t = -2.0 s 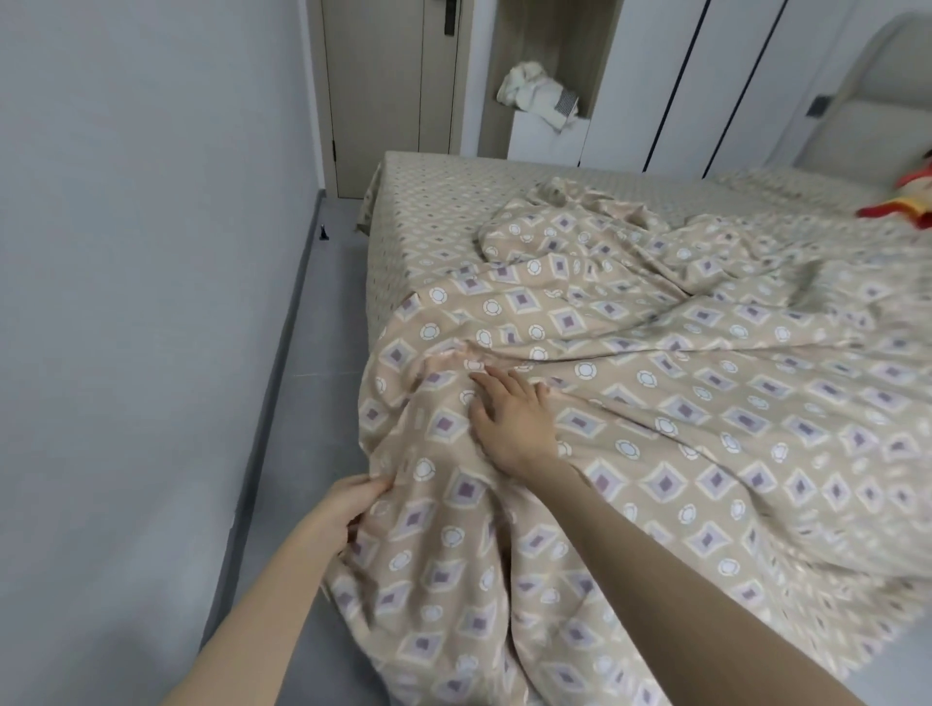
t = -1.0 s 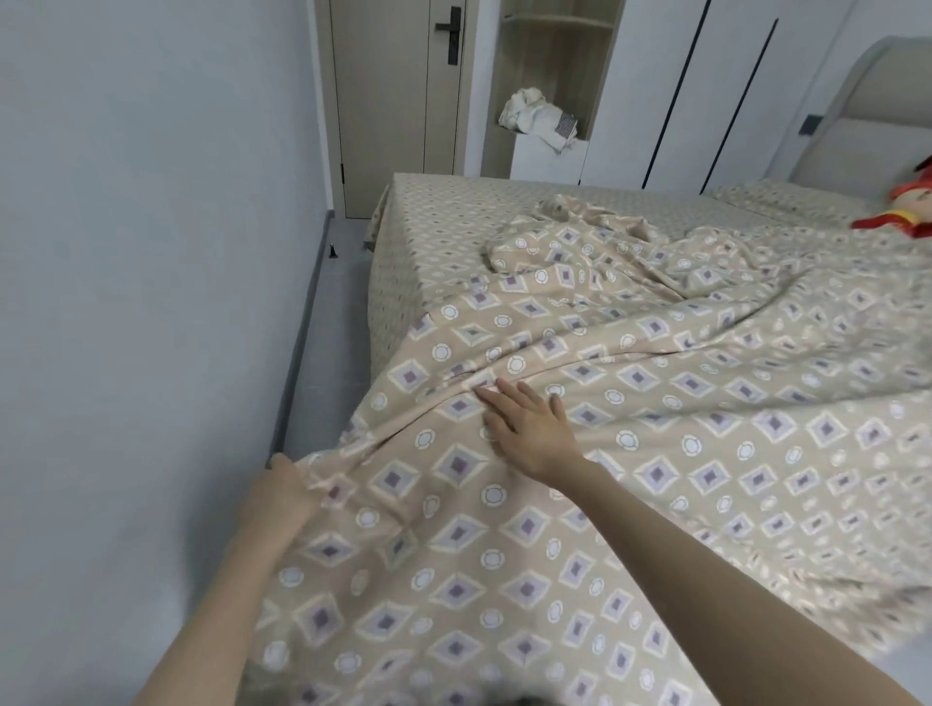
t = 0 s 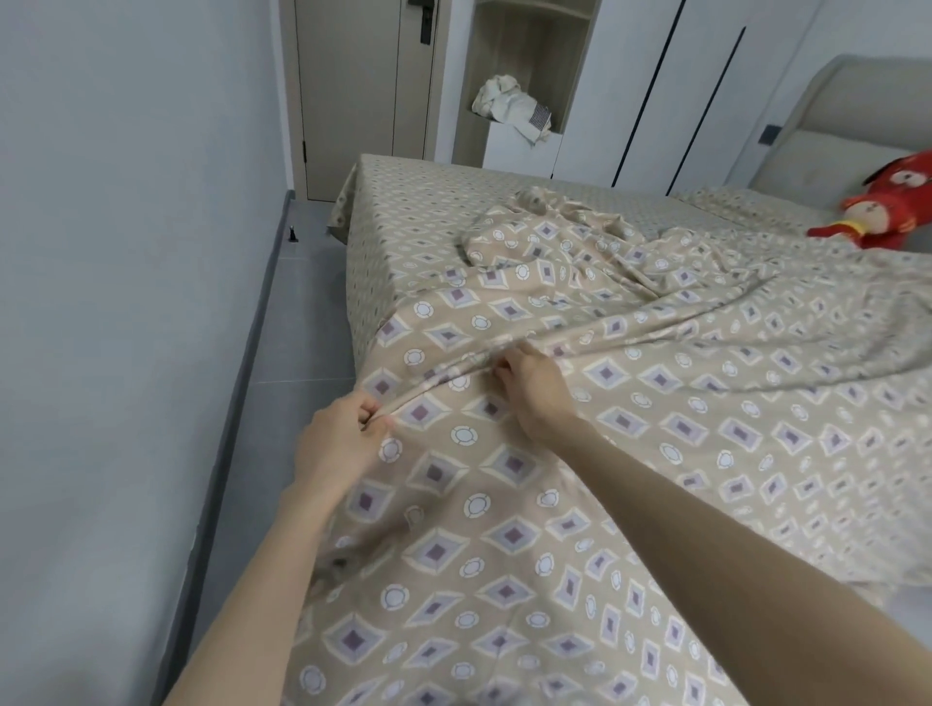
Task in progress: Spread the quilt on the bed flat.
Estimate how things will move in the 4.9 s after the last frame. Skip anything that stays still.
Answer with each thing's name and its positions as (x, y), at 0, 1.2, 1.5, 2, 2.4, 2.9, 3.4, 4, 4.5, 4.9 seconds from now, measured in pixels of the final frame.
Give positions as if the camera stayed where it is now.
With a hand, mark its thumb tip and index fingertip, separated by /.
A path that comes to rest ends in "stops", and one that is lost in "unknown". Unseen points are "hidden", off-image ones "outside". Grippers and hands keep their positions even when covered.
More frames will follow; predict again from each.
beige diamond-patterned quilt: (641, 378) (674, 384) (674, 384) (674, 384) (674, 384) (674, 384) (674, 384) (666, 354) (754, 330) (774, 318)
left hand: (385, 412)/(382, 417) (501, 369)/(505, 373) (655, 144)/(650, 172) outside outside outside outside outside outside outside
right hand: (503, 365)/(499, 367) (704, 365)/(632, 356) outside/(843, 235) outside outside outside outside outside/(898, 371) outside outside

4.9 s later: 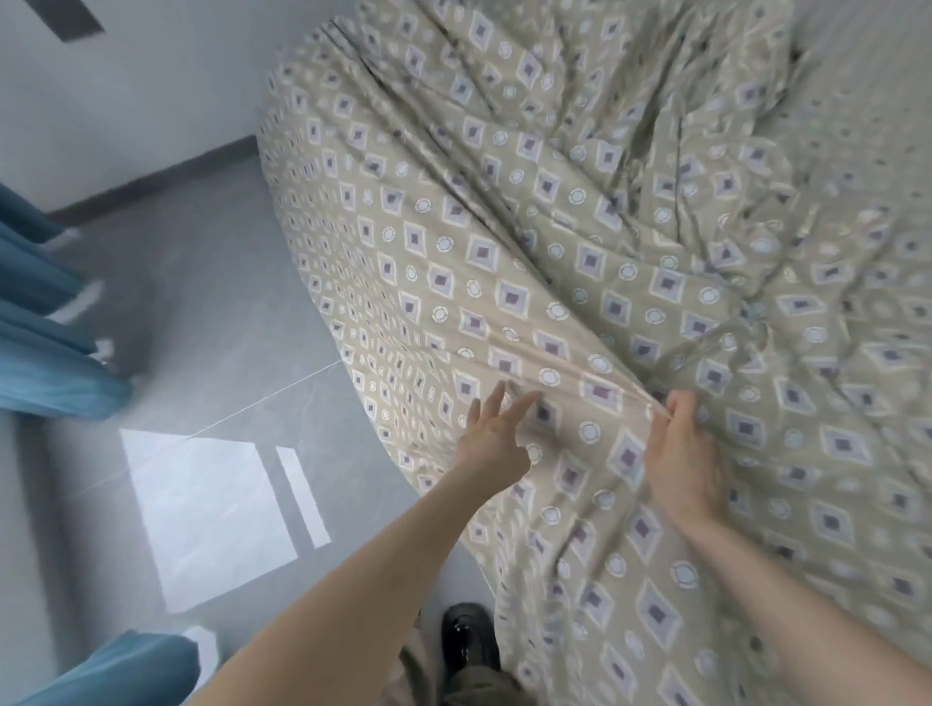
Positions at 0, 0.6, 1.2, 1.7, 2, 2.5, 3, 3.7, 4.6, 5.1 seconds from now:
beige diamond-patterned quilt: (626, 291) (637, 330) (714, 437) (795, 533) (884, 602) (883, 584) (881, 613) outside outside outside
left hand: (512, 447)/(535, 386) (516, 500)/(559, 465) (601, 653)/(660, 613) outside outside outside outside outside outside outside
right hand: (666, 417)/(668, 419) (655, 464)/(661, 453) outside outside outside outside outside outside outside outside

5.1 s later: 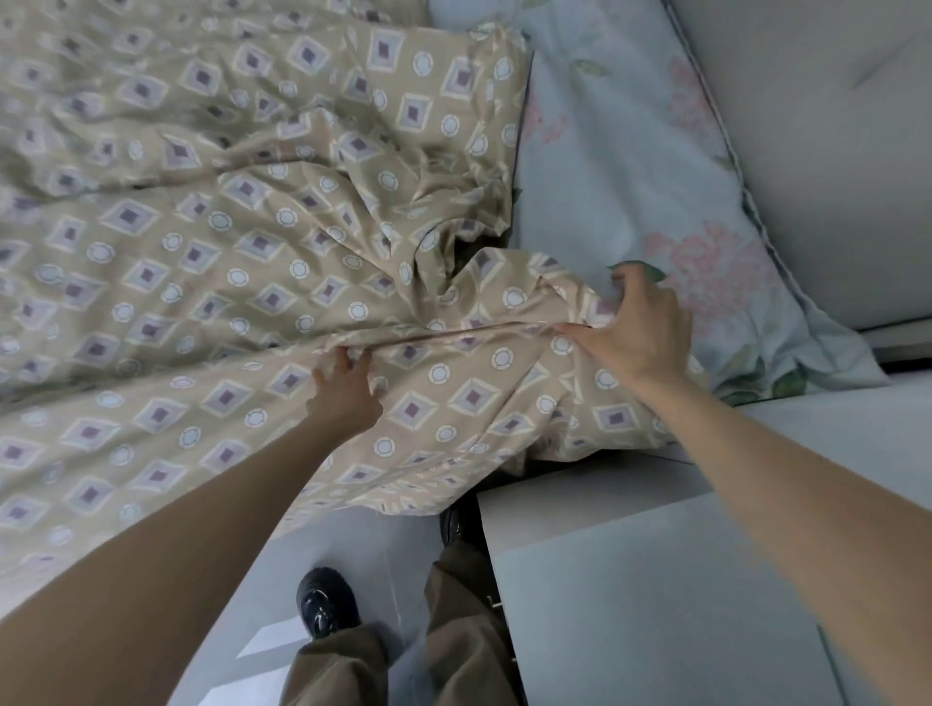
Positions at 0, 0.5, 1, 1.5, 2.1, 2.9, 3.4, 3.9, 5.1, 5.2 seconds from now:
beige diamond-patterned quilt: (269, 262) (305, 251) (318, 250) (297, 267) (137, 283) outside stops
left hand: (372, 391)/(364, 347) (473, 363)/(433, 322) (444, 326)/(439, 309) (427, 394)/(441, 315) (370, 374)/(390, 336) unknown
right hand: (551, 324)/(615, 283) (632, 379)/(641, 368) (656, 344)/(674, 322) (662, 315)/(686, 287) (609, 324)/(620, 272) unknown

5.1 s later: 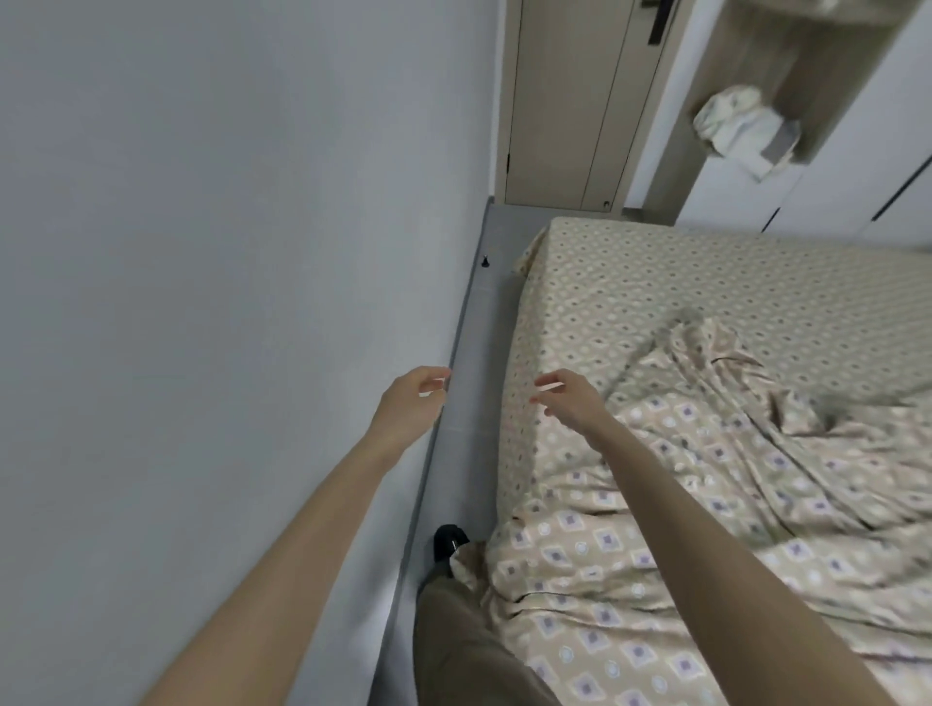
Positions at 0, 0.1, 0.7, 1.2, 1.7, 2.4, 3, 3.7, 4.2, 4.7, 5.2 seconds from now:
beige diamond-patterned quilt: (757, 539) (757, 539) (757, 539) (757, 539) (757, 539) (808, 547) (843, 422) (842, 352) (783, 317) (756, 272) (711, 223)
left hand: (438, 387)/(450, 367) (453, 342)/(465, 328) (581, 260)/(590, 264) (643, 262)/(645, 269) (661, 297)/(662, 303) (730, 324)/(717, 334) (745, 224)/(737, 227) (742, 167)/(732, 161) (712, 144)/(705, 135) (704, 123)/(699, 134) (678, 79)/(673, 85)
right hand: (534, 395)/(534, 387) (540, 357)/(540, 350) (664, 301)/(664, 299) (681, 334)/(678, 337) (671, 353)/(672, 355) (669, 373)/(680, 384) (714, 294)/(734, 300) (702, 219)/(700, 227) (695, 201)/(692, 203) (649, 162)/(656, 176) (660, 104)/(654, 145)

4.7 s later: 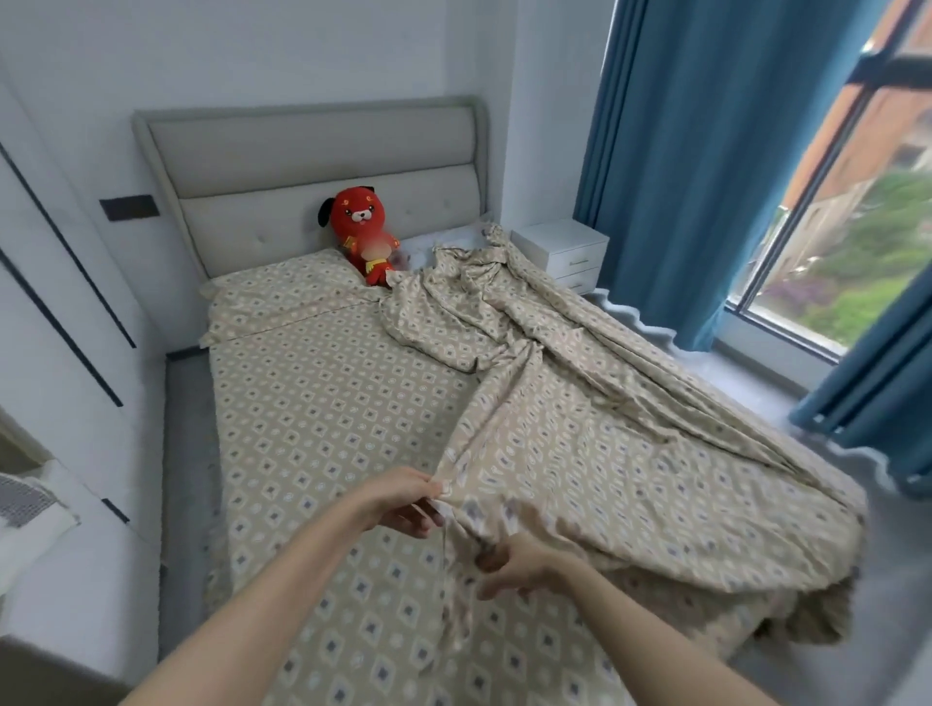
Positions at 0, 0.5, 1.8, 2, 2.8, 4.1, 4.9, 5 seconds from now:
beige diamond-patterned quilt: (582, 408) (576, 451) (435, 551) (427, 599) (454, 694) (449, 541) (427, 530) (422, 528)
left hand: (445, 485)/(447, 495) (426, 543)/(430, 557) outside outside outside (284, 661)/(307, 630) (337, 542)/(351, 542) (335, 537)/(348, 540)
right hand: (475, 595)/(478, 577) (391, 609)/(467, 590) outside outside outside outside (328, 687)/(337, 682) (329, 689)/(339, 682)

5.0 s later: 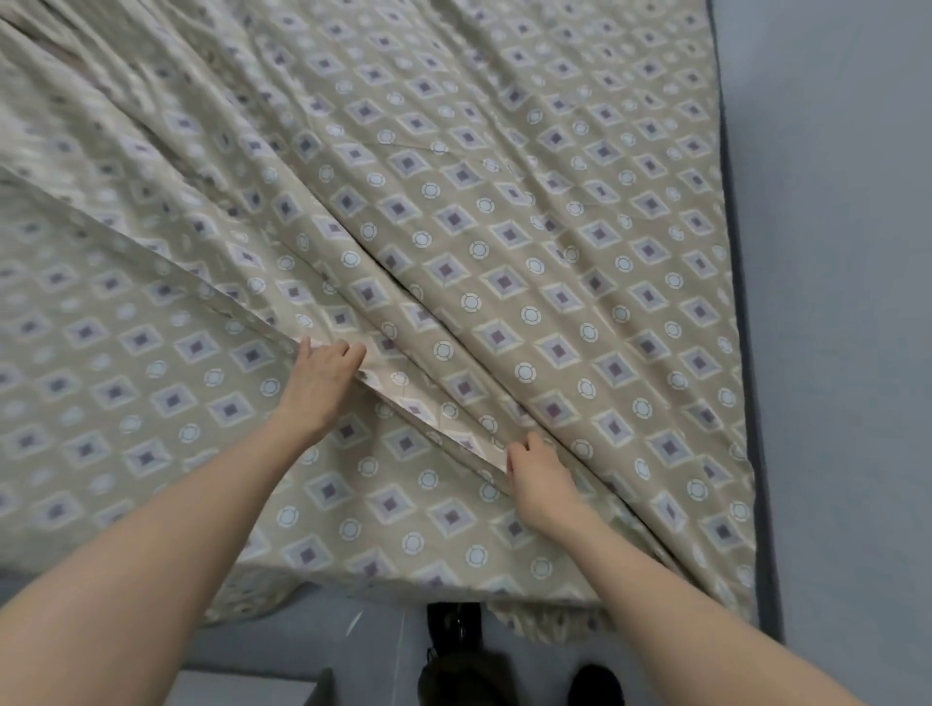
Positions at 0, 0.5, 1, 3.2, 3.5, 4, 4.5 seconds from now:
beige diamond-patterned quilt: (459, 218) (410, 240) (349, 312) (488, 430) (482, 434) (428, 409) (428, 409)
left hand: (328, 383)/(350, 367) (205, 475)/(209, 475) (126, 578)/(168, 549) (431, 598)/(431, 597) (445, 573)/(449, 583) (439, 668)/(455, 650) outside
right hand: (519, 473)/(514, 460) (463, 551)/(455, 516) (459, 650)/(451, 645) (674, 633)/(659, 633) (675, 608)/(659, 618) (612, 684)/(601, 684) outside

